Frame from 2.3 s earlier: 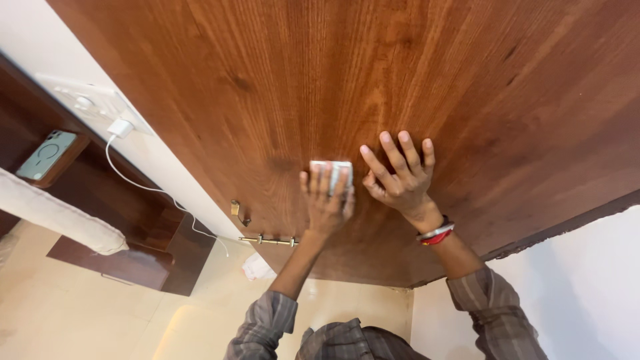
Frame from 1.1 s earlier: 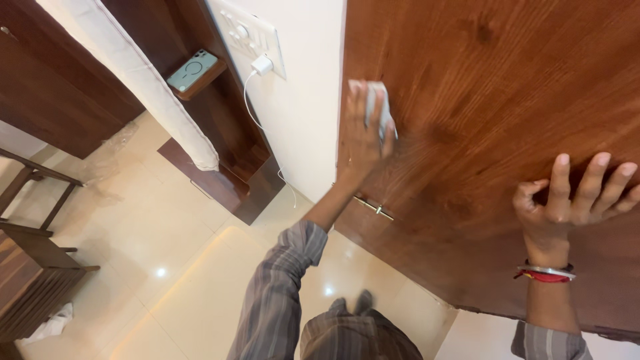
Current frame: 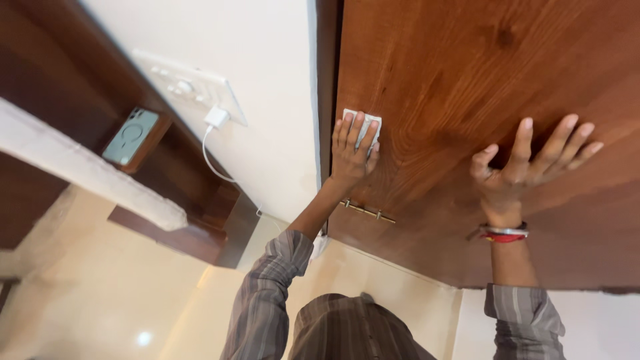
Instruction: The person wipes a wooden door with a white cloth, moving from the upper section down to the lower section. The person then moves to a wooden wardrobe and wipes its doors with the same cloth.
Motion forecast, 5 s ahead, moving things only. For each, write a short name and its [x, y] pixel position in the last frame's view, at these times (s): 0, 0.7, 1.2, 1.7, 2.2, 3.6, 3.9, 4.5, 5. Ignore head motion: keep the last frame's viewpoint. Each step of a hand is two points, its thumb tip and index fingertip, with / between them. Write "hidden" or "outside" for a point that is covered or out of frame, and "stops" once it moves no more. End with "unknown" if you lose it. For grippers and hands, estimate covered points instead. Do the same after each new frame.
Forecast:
folded white cloth: [362, 130] [389, 66] [368, 73] [354, 151] [359, 68] [438, 96] [466, 76] [494, 137] [514, 180]
brown wooden door with brass latch: [470, 140] [485, 148] stops
left hand: [376, 140]/[375, 121] [396, 92]/[404, 65] [379, 101]/[381, 72] [371, 167]/[367, 141] [373, 95]/[375, 69] [435, 121]/[455, 99] [471, 90]/[505, 64] [500, 166]/[530, 147] [490, 193]/[545, 196]
right hand: [494, 149]/[526, 120] [490, 105]/[539, 68] [500, 103]/[544, 67] [501, 104]/[543, 71] [498, 106]/[541, 74] [503, 108]/[542, 70] [557, 138]/[584, 103] [611, 177]/outside [615, 180]/outside

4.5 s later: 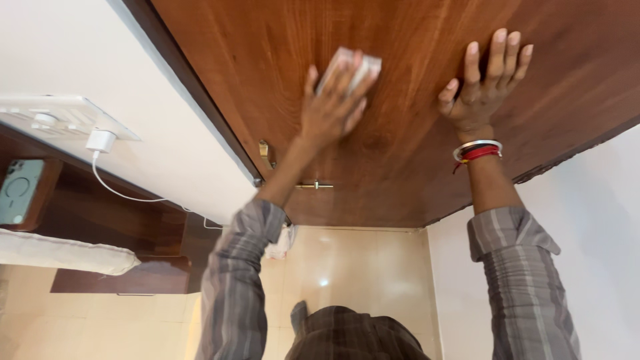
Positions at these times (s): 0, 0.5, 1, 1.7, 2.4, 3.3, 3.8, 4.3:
folded white cloth: [350, 72] [390, 107] outside [489, 8] [525, 61] [558, 107] [571, 126] [385, 68]
left hand: [369, 97]/[377, 71] [378, 126]/[415, 112] [415, 31]/outside [455, 57]/[509, 21] [499, 96]/[561, 64] outside [547, 136]/[602, 130] [400, 77]/[375, 50]
right hand: [456, 77]/[473, 43] [458, 78]/[474, 43] [456, 77]/[472, 44] [474, 138]/[475, 106] [555, 115]/[602, 78] [602, 138]/[630, 111] [592, 164]/[614, 136] [589, 136]/[623, 114]

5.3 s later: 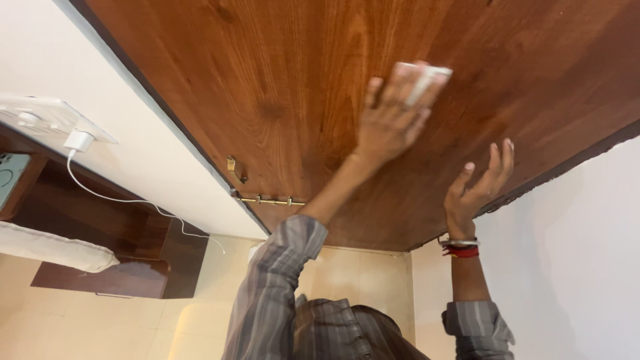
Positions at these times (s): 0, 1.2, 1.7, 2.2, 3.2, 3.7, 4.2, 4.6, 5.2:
folded white cloth: [421, 83] [215, 57] [205, 140] [230, 110] [196, 90] [220, 86] [234, 95] [167, 64] [271, 34]
left hand: [424, 107]/[433, 80] [246, 72]/[216, 38] [218, 139]/[188, 125] [251, 118]/[232, 99] [216, 101]/[205, 77] [235, 99]/[228, 76] [248, 114]/[243, 92] [195, 81]/[171, 53] [288, 60]/[284, 25]
right hand: [473, 161]/[493, 143] [319, 91]/[306, 60] [319, 92]/[312, 59] [326, 96]/[320, 65] [322, 98]/[319, 66] [325, 97]/[320, 65] [326, 97]/[322, 65] [328, 100]/[324, 70] [375, 102]/[376, 72]

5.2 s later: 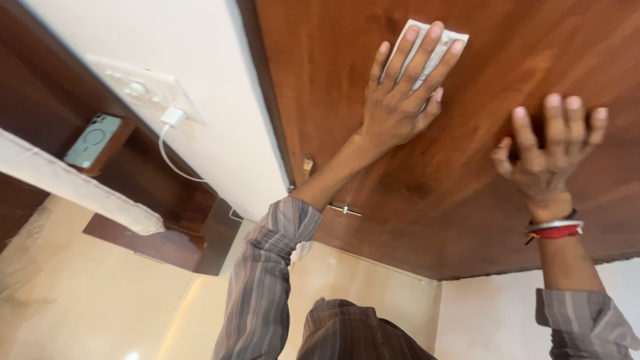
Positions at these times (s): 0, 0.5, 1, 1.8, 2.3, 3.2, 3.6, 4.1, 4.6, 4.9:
folded white cloth: [428, 54] [519, 83] outside outside outside [464, 109] [382, 98] [363, 49] [292, 15] [299, 23]
left hand: [433, 82]/[455, 49] [524, 111]/[559, 79] [631, 131]/outside outside outside [355, 96]/[369, 69] [320, 87]/[331, 60] [318, 88]/[322, 58] [301, 101]/[292, 65] [297, 106]/[287, 65]
right hand: [503, 141]/[518, 110] [556, 159]/[565, 130] outside outside outside [431, 120]/[456, 92] [361, 119]/[363, 92] [346, 77]/[344, 43] [307, 63]/[270, 28] [309, 59]/[276, 35]

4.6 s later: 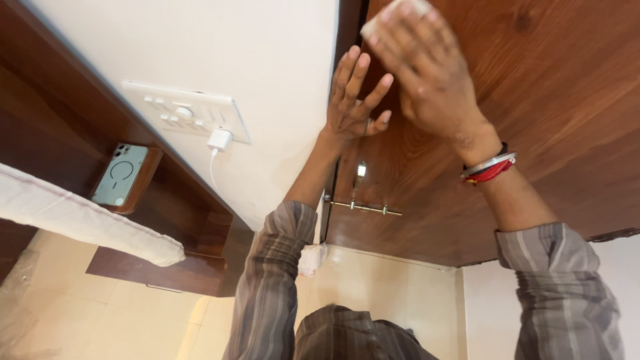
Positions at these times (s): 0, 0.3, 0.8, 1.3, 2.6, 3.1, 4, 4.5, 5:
folded white cloth: [397, 20] [401, 29] [378, 97] [477, 80] [539, 124] [485, 140] outside outside outside
left hand: [391, 109]/[390, 74] [389, 115]/[387, 73] [393, 121]/[399, 72] [394, 104]/[408, 69] [385, 120]/[405, 97] [429, 130]/[439, 108] [547, 135]/[565, 108] [546, 137]/[561, 108] [544, 135]/[556, 107]
right hand: [405, 70]/[374, 36] [404, 65]/[376, 43] [389, 129]/[372, 117] [446, 102]/[454, 80] [503, 135]/[530, 114] [472, 160]/[471, 134] outside outside outside

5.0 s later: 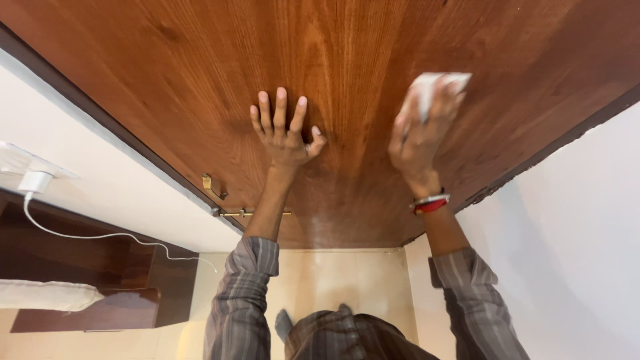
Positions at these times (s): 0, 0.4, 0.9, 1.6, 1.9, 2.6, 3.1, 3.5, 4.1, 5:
folded white cloth: [438, 93] [541, 116] [465, 123] [391, 113] [404, 77] [279, 93] [226, 122] [146, 79] [79, 62] [342, 166]
left hand: [314, 125]/[303, 99] [314, 126]/[301, 99] [315, 126]/[302, 100] [287, 134]/[282, 109] [220, 130]/[208, 101] [189, 128]/[171, 101] [168, 127]/[151, 102] [174, 130]/[150, 106] [163, 152]/[146, 134] [250, 181]/[220, 156]
right hand: [403, 118]/[419, 91] [517, 122]/[565, 105] [440, 135]/[459, 110] [361, 127]/[375, 100] [361, 94]/[404, 61] [247, 115]/[263, 83] [218, 142]/[205, 113] [158, 109]/[129, 81] [110, 102]/[62, 77] [332, 180]/[337, 158]

